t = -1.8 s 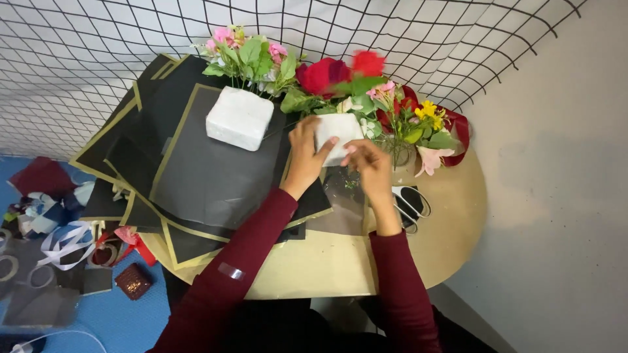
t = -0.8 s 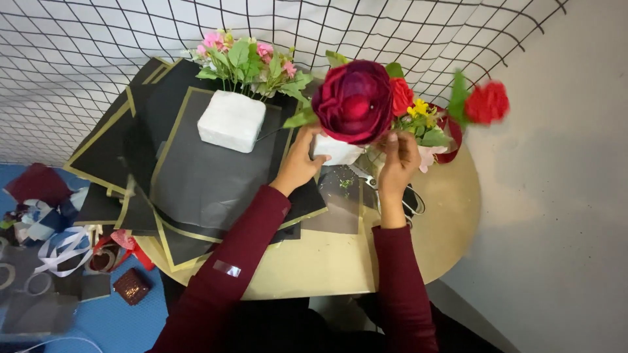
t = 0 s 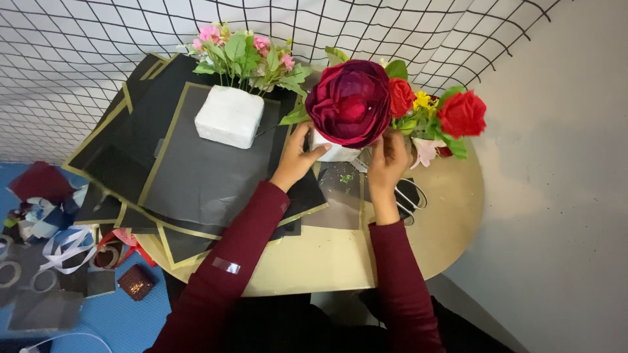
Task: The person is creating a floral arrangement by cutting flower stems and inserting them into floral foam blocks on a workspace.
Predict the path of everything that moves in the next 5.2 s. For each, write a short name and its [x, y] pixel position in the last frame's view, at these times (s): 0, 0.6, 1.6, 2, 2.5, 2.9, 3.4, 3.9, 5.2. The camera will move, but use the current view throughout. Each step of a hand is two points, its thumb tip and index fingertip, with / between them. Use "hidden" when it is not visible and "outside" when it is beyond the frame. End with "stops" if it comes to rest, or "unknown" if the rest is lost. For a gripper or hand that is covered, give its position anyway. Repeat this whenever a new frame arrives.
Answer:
red rose with broad green leaves: [460, 116] [454, 111] [468, 107] [464, 113] [444, 107] [441, 98] [427, 92] [388, 103] [410, 117]
right hand: [383, 131]/[377, 134] [381, 131]/[375, 130] [383, 131]/[379, 129] [382, 131]/[378, 129] [376, 127]/[377, 123] [378, 128]/[376, 124] [378, 130]/[377, 115] [363, 133]/[361, 125] [371, 136]/[371, 135]

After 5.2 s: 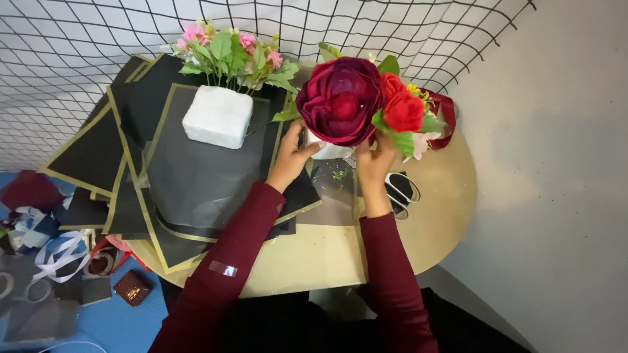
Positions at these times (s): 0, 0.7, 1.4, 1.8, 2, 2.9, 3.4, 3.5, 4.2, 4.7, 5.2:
white foam block with large burgundy flower: [331, 147] [330, 148] [328, 146] [318, 135] [318, 136] [327, 141] [328, 144] [328, 144] [331, 141] [329, 146] [329, 146]
red rose with broad green leaves: [402, 112] [392, 117] [388, 110] [373, 98] [379, 99] [386, 110] stops
red rose with feathery green sprig: hidden hidden hidden hidden hidden hidden [416, 71] [411, 72] [442, 106] [278, 98] [272, 90]
left hand: [326, 142]/[317, 124] [327, 144]/[319, 124] [325, 140]/[315, 117] [311, 131]/[301, 114] [312, 133]/[302, 119] [318, 137]/[312, 123] [320, 138]/[314, 122] [320, 138]/[316, 122] [322, 136]/[327, 131] [323, 147]/[330, 130] [320, 133]/[324, 132]
right hand: [363, 132]/[363, 131] [355, 135]/[364, 121] [349, 136]/[364, 116] [391, 134]/[391, 129] [385, 139]/[387, 132] [397, 124]/[396, 121] [411, 125]/[406, 127] [410, 127]/[405, 128] [402, 140]/[404, 138] [324, 148]/[326, 141] [364, 145]/[373, 127]

